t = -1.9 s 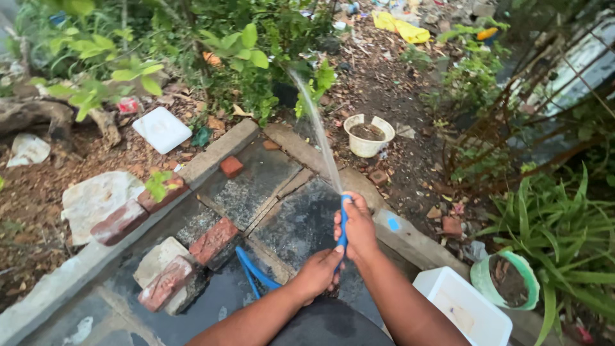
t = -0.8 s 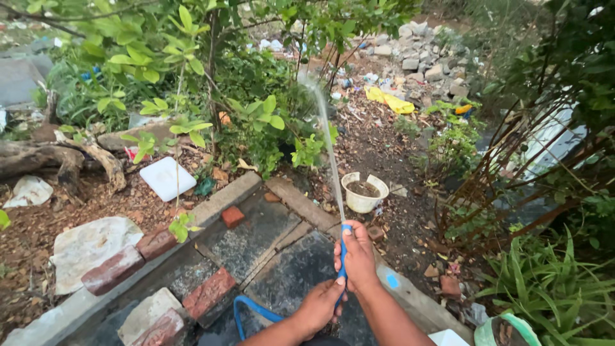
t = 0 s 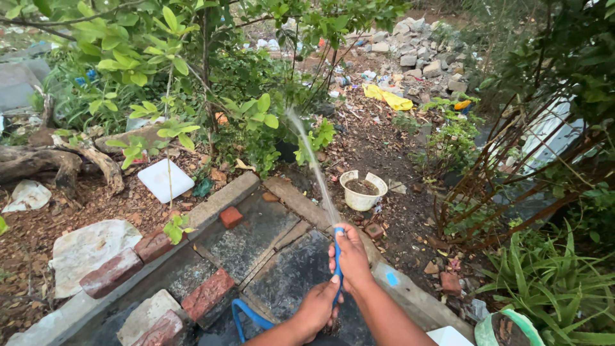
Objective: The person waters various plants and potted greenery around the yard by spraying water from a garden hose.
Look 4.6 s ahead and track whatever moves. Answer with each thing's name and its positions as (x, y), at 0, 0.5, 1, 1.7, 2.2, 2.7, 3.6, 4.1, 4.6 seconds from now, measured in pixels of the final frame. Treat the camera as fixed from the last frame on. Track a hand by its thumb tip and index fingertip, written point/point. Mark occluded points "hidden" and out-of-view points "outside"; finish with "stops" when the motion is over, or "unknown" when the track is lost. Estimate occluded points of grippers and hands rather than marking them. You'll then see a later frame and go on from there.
blue garden hose: (338, 270) (323, 256) (336, 231) (307, 273) (305, 279) (306, 277) (309, 278) (315, 278) (301, 279)
left hand: (336, 278)/(340, 299) (320, 266)/(331, 280) (346, 233)/(331, 198) (312, 222)/(304, 207) (309, 227)/(301, 211) (312, 225)/(306, 210) (320, 227)/(316, 213) (332, 230)/(330, 214) (307, 226)/(302, 213)
right hand: (338, 233)/(335, 229) (340, 269)/(321, 275) (299, 306)/(304, 309) (291, 322)/(309, 324) (291, 326)/(312, 329) (293, 325)/(310, 327) (292, 327)/(309, 328) (294, 326)/(312, 328) (291, 330)/(306, 331)

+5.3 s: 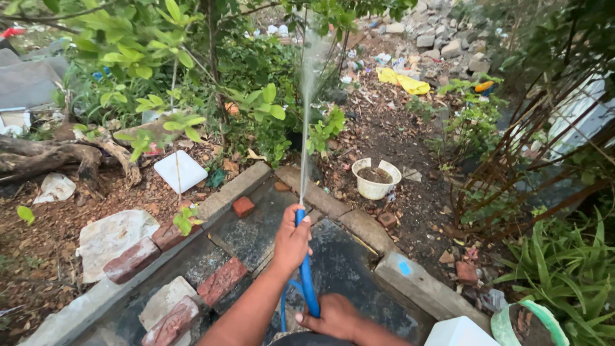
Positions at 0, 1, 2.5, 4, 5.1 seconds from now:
blue garden hose: (306, 270) (314, 266) (367, 201) (339, 191) (334, 188)
left hand: (307, 218)/(305, 208) (318, 217)/(317, 205) (369, 154)/(368, 144) (338, 142)/(333, 129) (336, 140)/(333, 130)
right hand: (299, 319)/(310, 320) (302, 315)/(312, 318) (375, 206)/(359, 225) (346, 202)/(331, 224) (340, 197)/(327, 220)

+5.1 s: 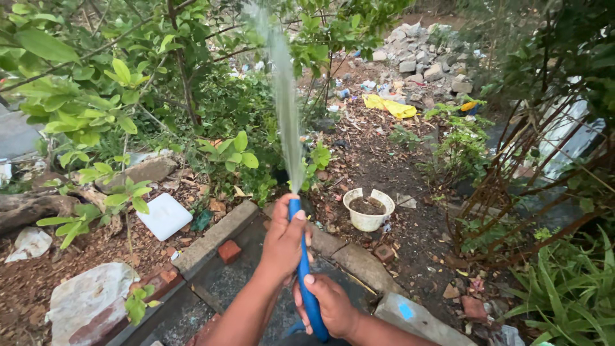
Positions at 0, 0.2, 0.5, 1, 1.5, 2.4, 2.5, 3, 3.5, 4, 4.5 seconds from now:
blue garden hose: (304, 267) (307, 271) (307, 274) (307, 273) (316, 262) (328, 261) (326, 262) (306, 271) (299, 276) (295, 285) (295, 290)
left hand: (302, 212)/(300, 198) (311, 216)/(310, 200) (307, 222)/(303, 203) (307, 221)/(303, 203) (319, 209)/(314, 191) (344, 213)/(343, 192) (339, 215)/(336, 198) (306, 223)/(303, 209) (300, 230)/(300, 219) (294, 242)/(294, 236) (292, 246)/(291, 238)
right hand: (311, 276)/(299, 303) (313, 281)/(301, 306) (311, 288)/(302, 314) (312, 286)/(302, 311) (320, 270)/(307, 293) (330, 268)/(314, 289) (328, 268)/(313, 290) (309, 278)/(302, 304) (303, 281)/(297, 306) (299, 288)/(294, 315) (298, 293)/(294, 320)

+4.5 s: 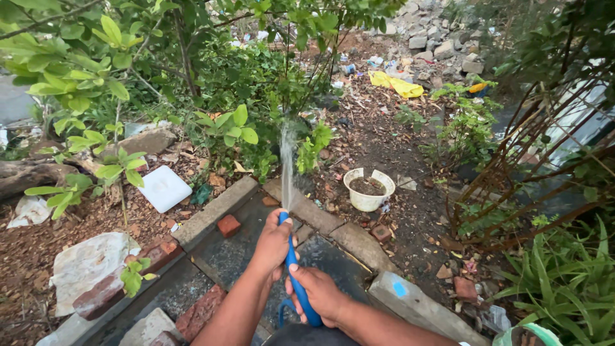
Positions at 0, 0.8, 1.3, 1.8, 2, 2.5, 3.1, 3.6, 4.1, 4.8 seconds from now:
blue garden hose: (291, 262) (291, 262) (293, 262) (294, 264) (295, 264) (295, 262) (293, 262) (295, 260) (279, 263) (263, 293)
left hand: (291, 220)/(289, 213) (290, 220)/(290, 212) (292, 219)/(290, 208) (292, 215)/(289, 199) (292, 215)/(288, 199) (293, 215)/(291, 202) (293, 222)/(292, 213) (293, 219)/(291, 207) (281, 221)/(282, 208) (265, 247)/(264, 232)
right hand: (294, 265)/(289, 291) (294, 265)/(289, 291) (296, 266)/(290, 290) (295, 270)/(291, 293) (295, 270)/(291, 294) (295, 267)/(291, 292) (295, 266)/(290, 290) (297, 265)/(293, 289) (279, 269)/(273, 292) (265, 301)/(257, 326)

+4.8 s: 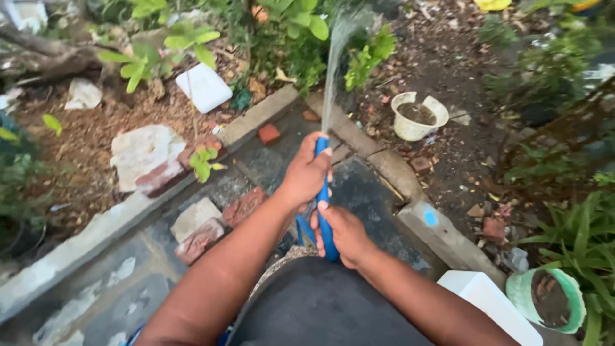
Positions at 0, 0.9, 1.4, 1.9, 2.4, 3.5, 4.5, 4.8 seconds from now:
blue garden hose: (323, 197) (350, 214) (356, 226) (345, 226) (329, 221) (320, 216) (337, 229) (339, 230)
left hand: (328, 153)/(326, 138) (355, 168)/(349, 152) (360, 176)/(354, 162) (346, 182)/(341, 163) (334, 173)/(331, 155) (325, 165)/(320, 145) (350, 174)/(345, 153) (356, 177)/(353, 157)
right hand: (325, 204)/(315, 225) (350, 215)/(340, 237) (358, 218)/(347, 238) (344, 224)/(335, 245) (331, 218)/(318, 230) (328, 205)/(313, 218) (348, 213)/(330, 227) (350, 217)/(332, 228)

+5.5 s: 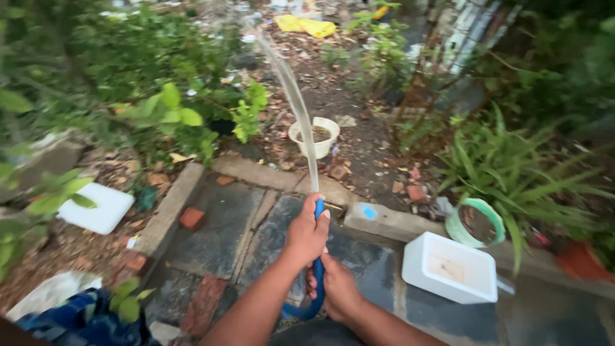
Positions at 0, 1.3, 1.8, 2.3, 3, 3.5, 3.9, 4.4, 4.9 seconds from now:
blue garden hose: (317, 266) (303, 281) (302, 281) (305, 280) (305, 280) (304, 280) (304, 280) (322, 270) (327, 275)
left hand: (324, 212)/(317, 193) (342, 250)/(347, 234) (342, 250)/(346, 237) (344, 248)/(349, 230) (345, 248)/(349, 233) (344, 248)/(349, 232) (345, 248)/(349, 232) (366, 229)/(369, 208) (368, 231)/(371, 216)
right hand: (325, 250)/(310, 266) (317, 269)/(297, 278) (317, 269)/(296, 278) (319, 269)/(299, 276) (321, 268)/(300, 276) (320, 267)/(300, 275) (320, 268)/(301, 275) (343, 257)/(318, 264) (347, 258)/(324, 266)

